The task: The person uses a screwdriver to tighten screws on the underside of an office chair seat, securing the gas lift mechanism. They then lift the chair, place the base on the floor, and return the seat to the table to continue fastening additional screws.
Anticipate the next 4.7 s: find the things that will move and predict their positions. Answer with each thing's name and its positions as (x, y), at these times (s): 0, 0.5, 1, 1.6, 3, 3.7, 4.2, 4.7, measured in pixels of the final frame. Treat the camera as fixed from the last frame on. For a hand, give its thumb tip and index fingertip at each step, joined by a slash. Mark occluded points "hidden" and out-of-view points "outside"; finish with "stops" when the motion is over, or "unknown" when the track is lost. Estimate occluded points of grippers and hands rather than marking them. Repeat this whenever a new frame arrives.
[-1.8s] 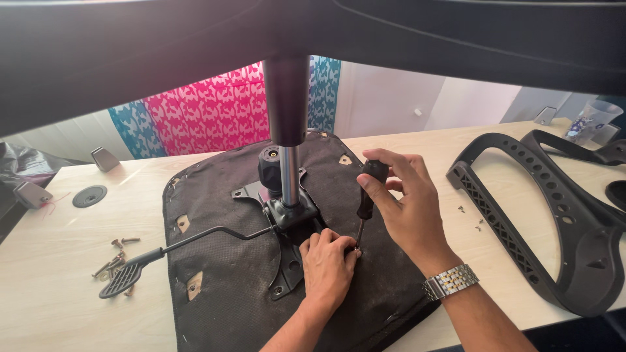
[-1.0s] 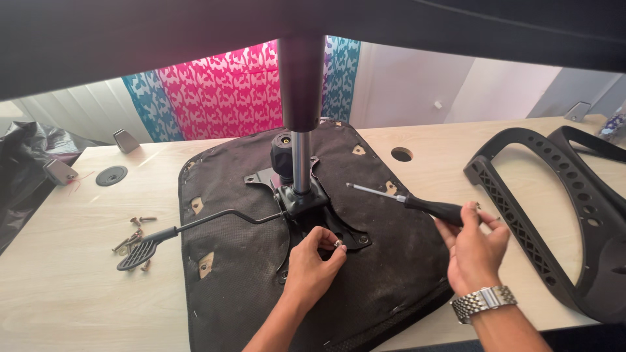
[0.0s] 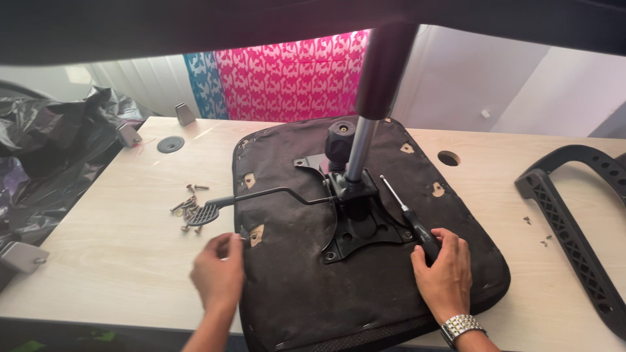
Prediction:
black-handled screwdriver: (411, 219) (414, 221) (415, 220) (435, 213) (506, 231) stops
black wheeled chair base with gas lift and mounting plate: (386, 59) (386, 59) (386, 59) (386, 59) (386, 59) (391, 37) (393, 39) (432, 35)
short metal screw: (240, 238) (210, 242) (202, 234) stops
left hand: (235, 236)/(229, 236) (213, 245)/(210, 243) (205, 242)/(198, 242) (264, 251)/(255, 242) (333, 206)/(328, 208) (393, 86)/(364, 39) (386, 78)/(372, 52) (416, 83)/(398, 54)
right hand: (417, 248)/(437, 233) (419, 250)/(439, 236) (420, 250)/(439, 236) (442, 238)/(461, 234) (449, 195)/(456, 184) (364, 98)/(396, 59) (365, 82)/(377, 67) (387, 91)/(402, 70)

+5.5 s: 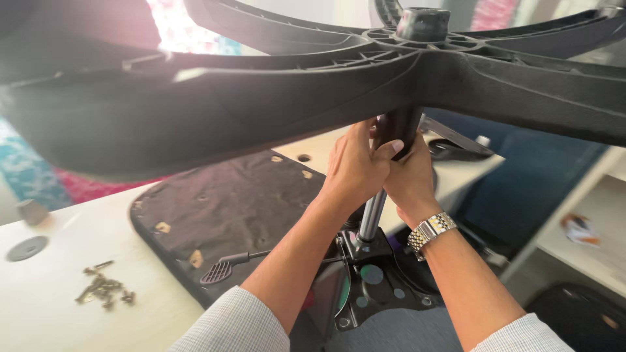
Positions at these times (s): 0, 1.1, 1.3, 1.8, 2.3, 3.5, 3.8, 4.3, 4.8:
black wheeled chair base with gas lift and mounting plate: (403, 110) outside outside (583, 287) (561, 306) (523, 287) (519, 279) (511, 269) (473, 277)
left hand: (396, 146)/(379, 112) (607, 219)/outside outside (583, 335)/(569, 328) (543, 337)/(530, 326) (478, 303)/(469, 293) (473, 294)/(467, 287) (462, 286)/(458, 280) (464, 279)/(456, 260)
right hand: (370, 144)/(379, 127) (614, 298)/outside (608, 309)/outside outside outside (519, 312)/(543, 322) (514, 303)/(529, 313) (505, 294)/(519, 302) (475, 290)/(491, 287)

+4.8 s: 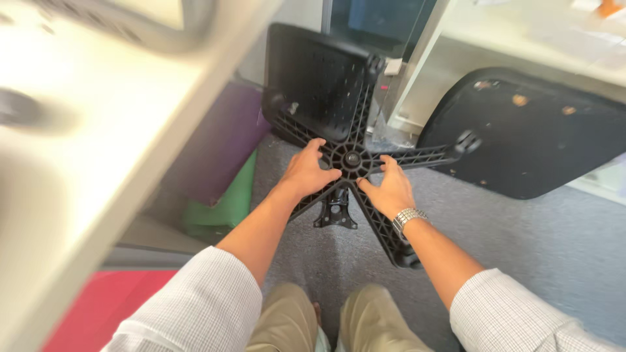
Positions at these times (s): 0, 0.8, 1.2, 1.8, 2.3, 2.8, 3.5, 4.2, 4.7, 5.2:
black wheeled chair base with gas lift and mounting plate: (350, 163) (483, 127) stops
black seat cushion with pale wood patches: hidden hidden hidden hidden hidden outside (419, 229) (387, 139) (373, 138) (373, 138)
left hand: (338, 175)/(320, 141) outside outside outside outside (146, 351)/outside (304, 229)/(291, 228) (305, 141)/(287, 134) (389, 129)/(365, 124) (481, 76)/(446, 77)
right hand: (360, 182)/(385, 156) (170, 277)/(183, 260) (44, 284)/(105, 254) (62, 275)/(94, 247) (331, 277)/(315, 275) outside (560, 272)/(551, 307) (481, 184)/(485, 209) (483, 172)/(498, 174) (555, 133)/(574, 136)

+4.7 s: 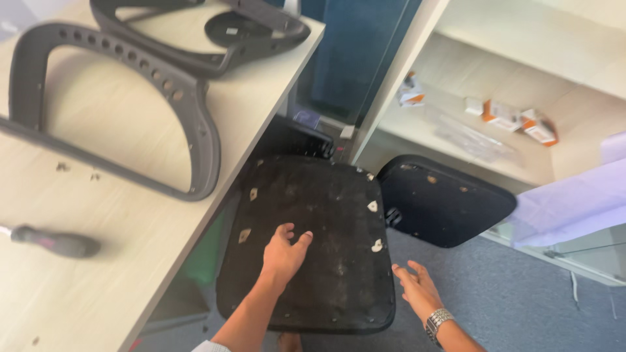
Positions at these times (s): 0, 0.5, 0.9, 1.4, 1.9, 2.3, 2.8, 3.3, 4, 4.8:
black seat cushion with orange-brown wood patches: (445, 200) (445, 200) (445, 200) (445, 200) (473, 185) (470, 183) (488, 214) (514, 192) (470, 118) (282, 164)
left hand: (308, 235)/(289, 225) (373, 200)/(352, 191) (437, 165)/(412, 161) (497, 125)/(464, 122) (494, 114)/(468, 111) (482, 117)/(454, 113) (471, 141)/(445, 139) (450, 152)/(425, 144) (354, 140)/(333, 163) outside/(92, 345)
right hand: (396, 266)/(413, 262) (442, 239)/(462, 236) (484, 203)/(498, 204) (516, 174)/(532, 167) (490, 158)/(501, 142) (479, 167)/(484, 140) (498, 205)/(497, 181) (559, 172)/(566, 167) outside (435, 68)/(416, 81)

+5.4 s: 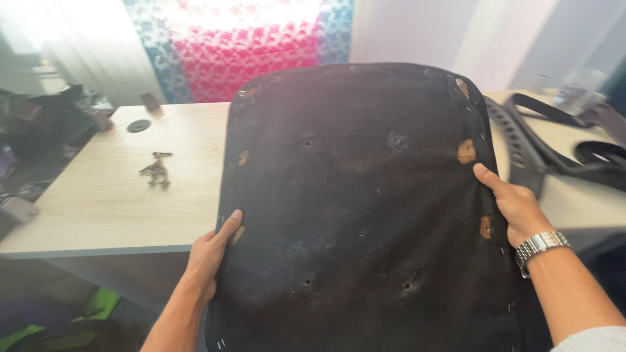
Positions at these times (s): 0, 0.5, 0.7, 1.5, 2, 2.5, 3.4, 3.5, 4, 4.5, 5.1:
black-handled screwdriver: hidden hidden hidden hidden (391, 167) (391, 167) (391, 167) (390, 168) (402, 166) (333, 134) (362, 172)
black seat cushion with orange-brown wood patches: (362, 210) (286, 179) (283, 173) (289, 165) (283, 157) (280, 153) (281, 151) (277, 142) (266, 122) (237, 123) (268, 150)
left hand: (239, 215)/(240, 232) (189, 179)/(196, 198) (189, 177)/(195, 193) (204, 178)/(203, 188) (199, 190)/(196, 206) (201, 175)/(192, 184) (205, 183)/(187, 184) (201, 182)/(187, 182) (226, 180)/(220, 164) (217, 162)/(210, 150) (214, 172)/(203, 163)
right hand: (480, 170)/(472, 186) (386, 143)/(397, 157) (381, 143)/(393, 158) (375, 151)/(383, 152) (381, 182)/(396, 185) (388, 175)/(397, 180) (388, 185)/(402, 195) (398, 186)/(411, 184) (409, 184)/(422, 183) (363, 132)/(362, 142) (400, 182)/(390, 204)

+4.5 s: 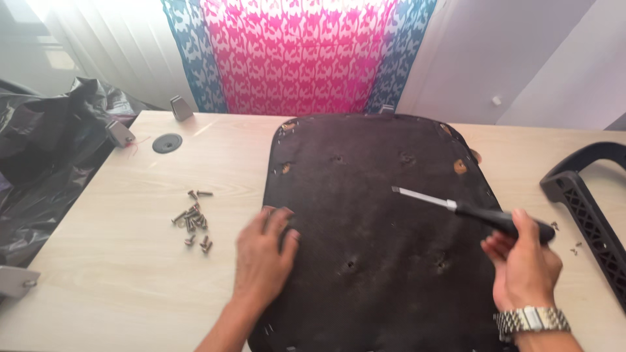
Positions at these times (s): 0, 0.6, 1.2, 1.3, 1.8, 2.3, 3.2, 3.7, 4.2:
black-handled screwdriver: (474, 212) (510, 270) (514, 198) (506, 198) (499, 231) (474, 167) (253, 218) (216, 218) (194, 233)
black seat cushion with orange-brown wood patches: (377, 225) (386, 234) (396, 243) (393, 242) (398, 236) (399, 229) (378, 202) stops
left hand: (295, 233)/(283, 211) (282, 236)/(262, 215) (362, 319)/(287, 316) (352, 308)/(276, 306) (285, 247)/(224, 244) (265, 276)/(236, 265) (252, 265)/(251, 260) (248, 268)/(246, 261) (252, 269)/(248, 265)
right hand: (520, 213)/(511, 223) (572, 294)/(544, 318) (569, 186)/(556, 198) (561, 194)/(549, 203) (541, 236)/(524, 268) (505, 156)/(501, 154) (258, 198)/(261, 186) (211, 222)/(213, 198) (171, 242)/(163, 190)

